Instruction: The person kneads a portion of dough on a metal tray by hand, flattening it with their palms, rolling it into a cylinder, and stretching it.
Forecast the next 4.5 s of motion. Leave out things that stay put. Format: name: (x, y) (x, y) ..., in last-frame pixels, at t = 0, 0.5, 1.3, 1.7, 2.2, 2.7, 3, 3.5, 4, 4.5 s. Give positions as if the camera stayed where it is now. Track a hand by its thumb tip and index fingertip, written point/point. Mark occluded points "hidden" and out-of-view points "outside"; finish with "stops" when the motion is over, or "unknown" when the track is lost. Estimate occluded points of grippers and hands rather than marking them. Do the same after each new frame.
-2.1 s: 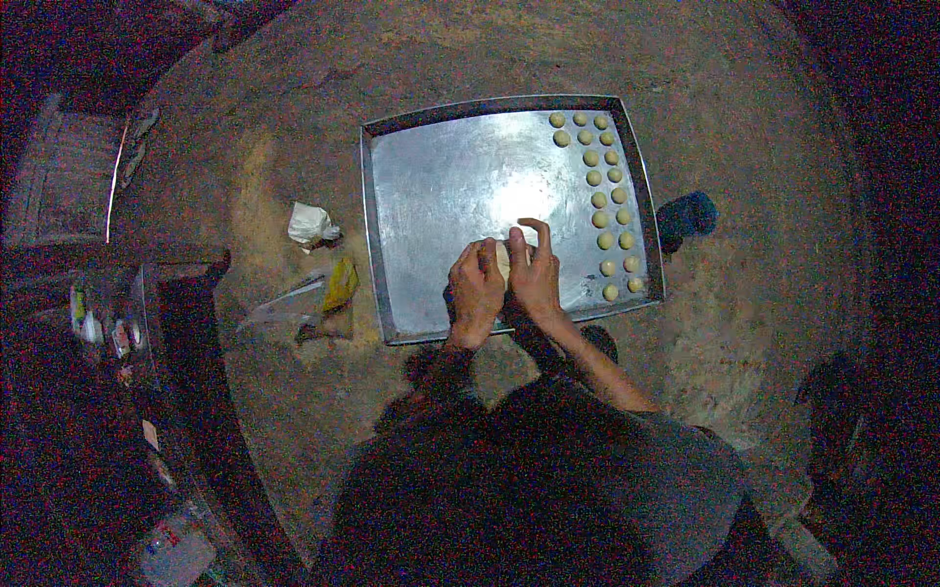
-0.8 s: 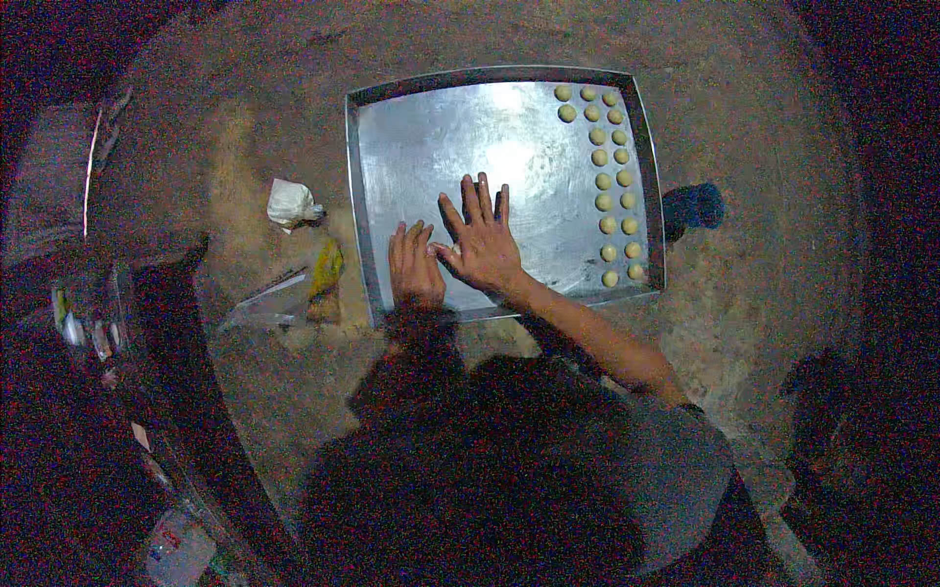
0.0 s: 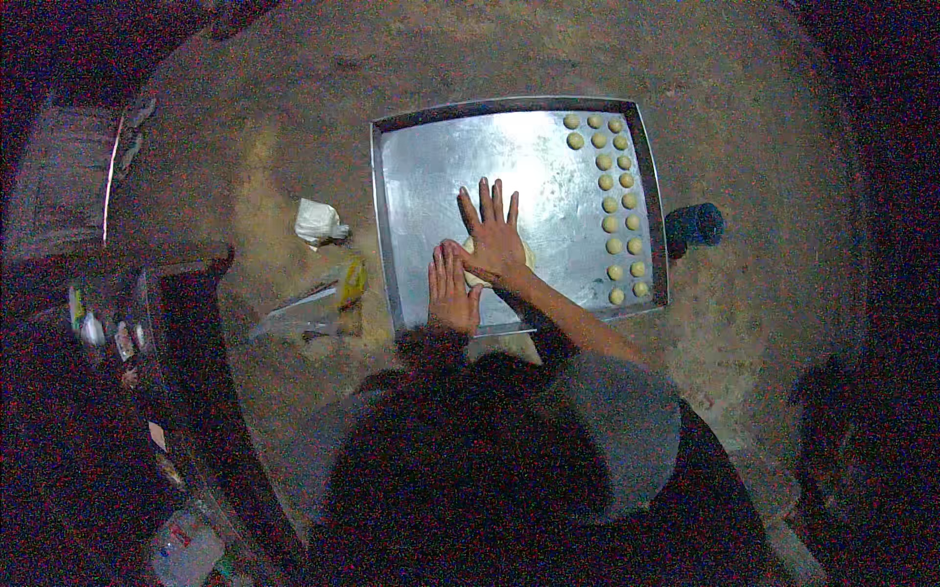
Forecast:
left hand: (481, 286)/(454, 250) (467, 274)/(447, 245) (437, 270)/(425, 247) (432, 277)/(420, 257) (477, 276)/(446, 243) (482, 285)/(450, 246) (478, 282)/(446, 243) (470, 279)/(441, 246) (458, 293)/(437, 266) (454, 297)/(433, 269)
right hand: (446, 243)/(464, 188) (469, 247)/(468, 211) (444, 250)/(432, 215) (443, 284)/(426, 259) (473, 243)/(467, 219) (501, 223)/(505, 198) (507, 192)/(509, 166) (493, 192)/(490, 166) (445, 215)/(452, 180) (445, 206)/(452, 172)

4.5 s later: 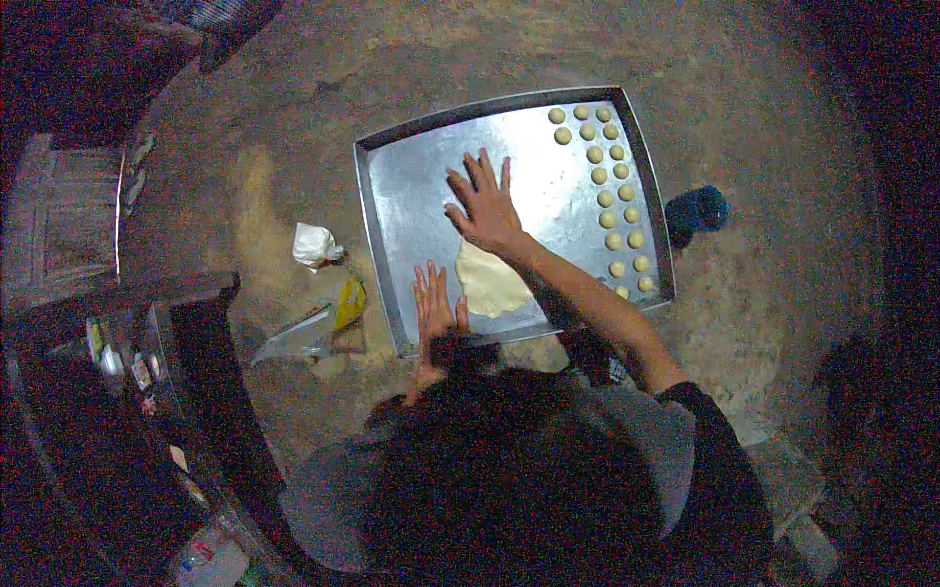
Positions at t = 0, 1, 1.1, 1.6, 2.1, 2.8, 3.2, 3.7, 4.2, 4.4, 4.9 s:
left hand: (462, 295)/(440, 267) (445, 307)/(428, 288) (444, 306)/(428, 287) (455, 297)/(444, 282) (453, 298)/(442, 281) (450, 306)/(440, 291) (453, 301)/(441, 286) (448, 306)/(435, 292) stops
right hand: (452, 203)/(458, 168) (395, 248)/(405, 194) (398, 239)/(407, 192) (450, 200)/(447, 168) (447, 190)/(447, 152) (471, 180)/(458, 155) (449, 155)/(450, 126) (436, 190)/(435, 162) (396, 250)/(397, 203) (397, 245)/(399, 199) (421, 221)/(410, 192)

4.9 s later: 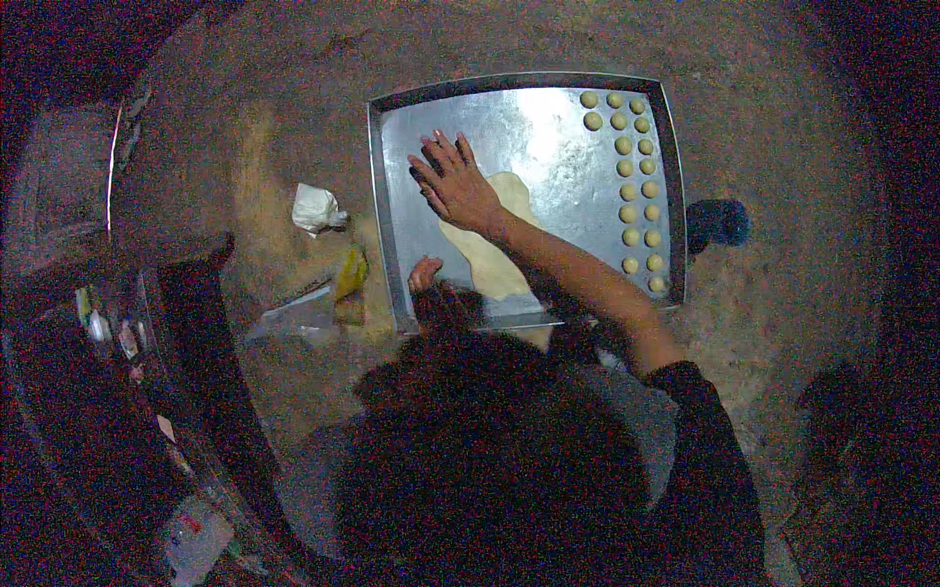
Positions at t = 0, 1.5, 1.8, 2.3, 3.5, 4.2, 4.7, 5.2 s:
large portion of pale dough: (493, 244) (500, 221) (496, 229) (498, 228) (489, 242) stops
left hand: (449, 285)/(435, 271) (440, 267)/(427, 254) (443, 265)/(427, 252) (456, 274)/(445, 256) (445, 277)/(437, 259) (454, 230)/(441, 198) (453, 216)/(442, 199) (455, 216)/(446, 203)
right hand: (424, 189)/(413, 158) (421, 201)/(405, 180) (454, 199)/(447, 167) (484, 173)/(487, 136) (453, 185)/(460, 137) (480, 202)/(465, 186) (474, 196)/(474, 182) (492, 205)/(492, 194)

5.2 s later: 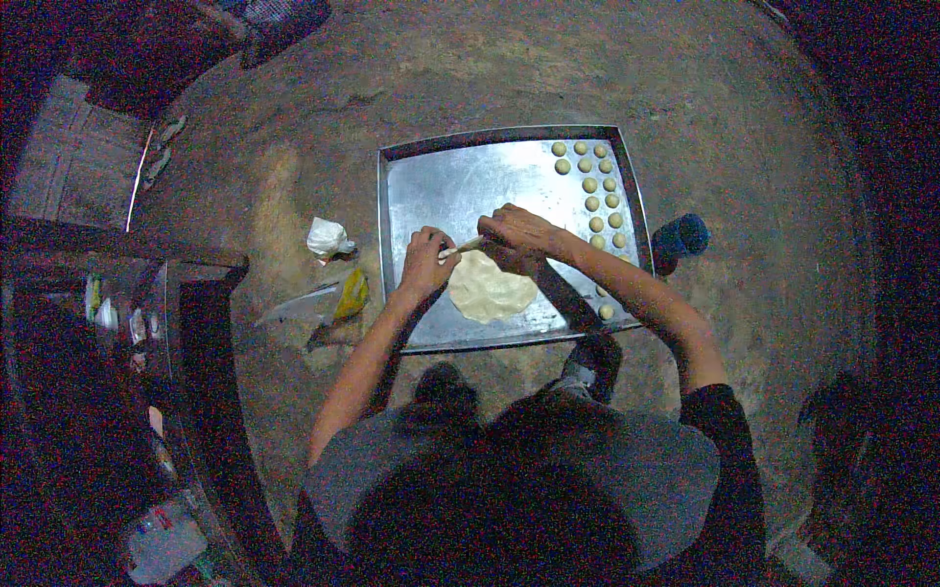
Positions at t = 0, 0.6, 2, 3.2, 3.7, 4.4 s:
large portion of pale dough: (491, 283) (497, 282) (486, 241) (484, 240) (478, 245) (491, 250)
left hand: (455, 255)/(448, 242) (467, 256)/(468, 251) (474, 341)/(482, 310) (448, 334)/(436, 310) (446, 335)/(438, 316) (472, 208)/(465, 178)
right hand: (490, 247)/(491, 236) (500, 246)/(493, 229) (524, 316)/(511, 300) (478, 218)/(474, 198) (474, 230)/(471, 208) (494, 186)/(493, 177)

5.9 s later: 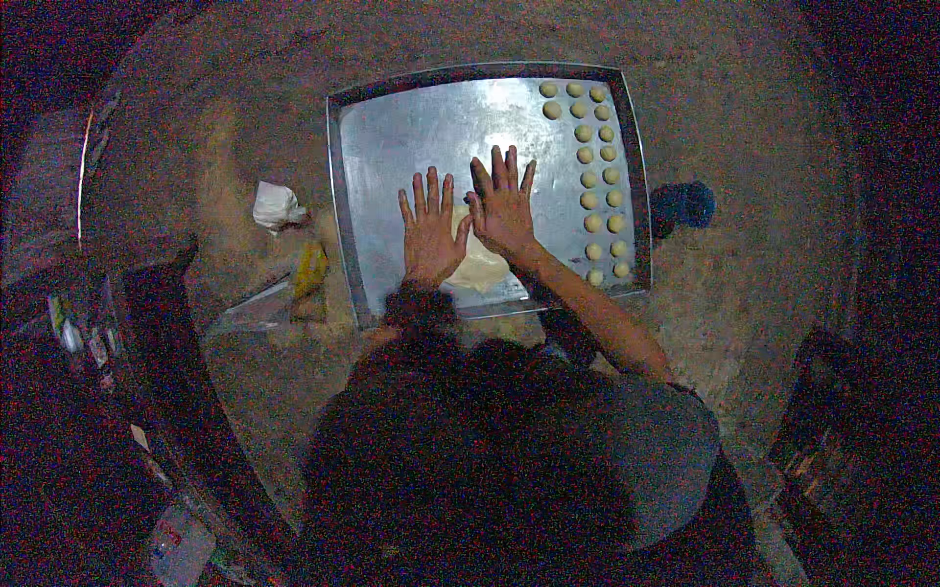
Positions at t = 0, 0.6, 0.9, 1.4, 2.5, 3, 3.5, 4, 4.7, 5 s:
large portion of pale dough: (474, 249) (467, 248) (462, 249) (466, 240) (482, 227) (468, 236) (463, 232) (475, 213) stops
left hand: (468, 217)/(445, 177) (465, 275)/(433, 232) (463, 276)/(438, 235) (450, 277)/(449, 256) (448, 272)/(445, 256) (445, 271)/(436, 244) (435, 260)/(428, 237) (411, 248)/(402, 225) stops
right hand: (470, 195)/(477, 160) (417, 191)/(434, 139) (415, 184)/(438, 129) (385, 191)/(378, 159) (374, 205)/(375, 151) (451, 166)/(456, 129) (456, 200)/(453, 165) (432, 203)/(425, 168) (454, 223)/(440, 196) (447, 224)/(440, 188)

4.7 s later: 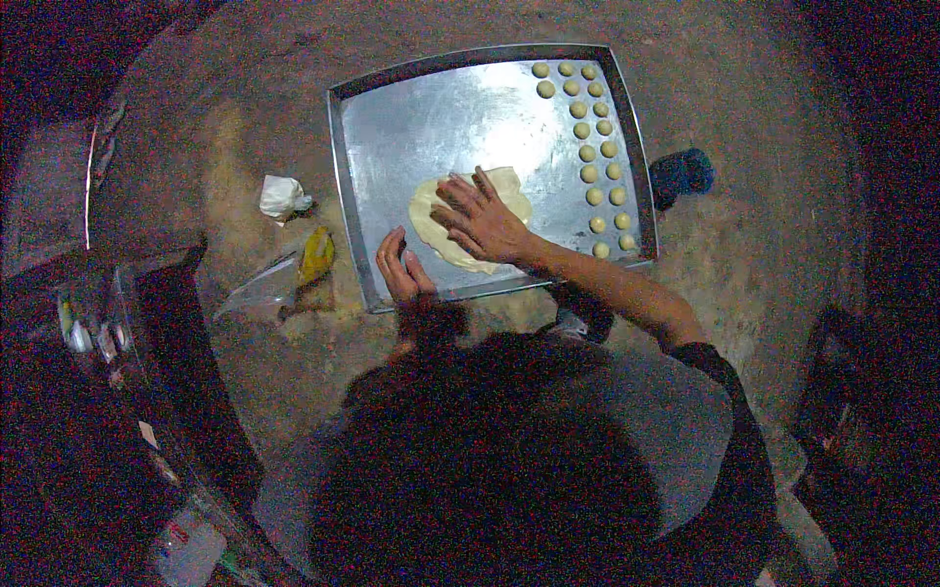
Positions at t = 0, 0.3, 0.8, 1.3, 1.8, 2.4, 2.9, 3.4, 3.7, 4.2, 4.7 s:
large portion of pale dough: (470, 220) (464, 223) (477, 218) (475, 218) (468, 220) (473, 218) (469, 228) (464, 230) (467, 230) (470, 233) (472, 243)
left hand: (407, 252)/(398, 231) (407, 255)/(398, 235) (408, 257)/(394, 238) (406, 260)/(390, 243) (402, 260)/(389, 243) (411, 247)/(402, 229) (401, 190)/(386, 159) (441, 204)/(436, 171) (455, 194)/(447, 176) (457, 199)/(452, 184) (457, 216)/(457, 200)
right hand: (450, 233)/(436, 207) (444, 234)/(435, 199) (404, 239)/(376, 217) (388, 246)/(364, 223) (398, 273)/(382, 251) (426, 227)/(414, 203) (446, 185)/(437, 151) (473, 202)/(467, 168) (478, 194)/(478, 176) (481, 198)/(483, 181) (489, 219)/(483, 193)

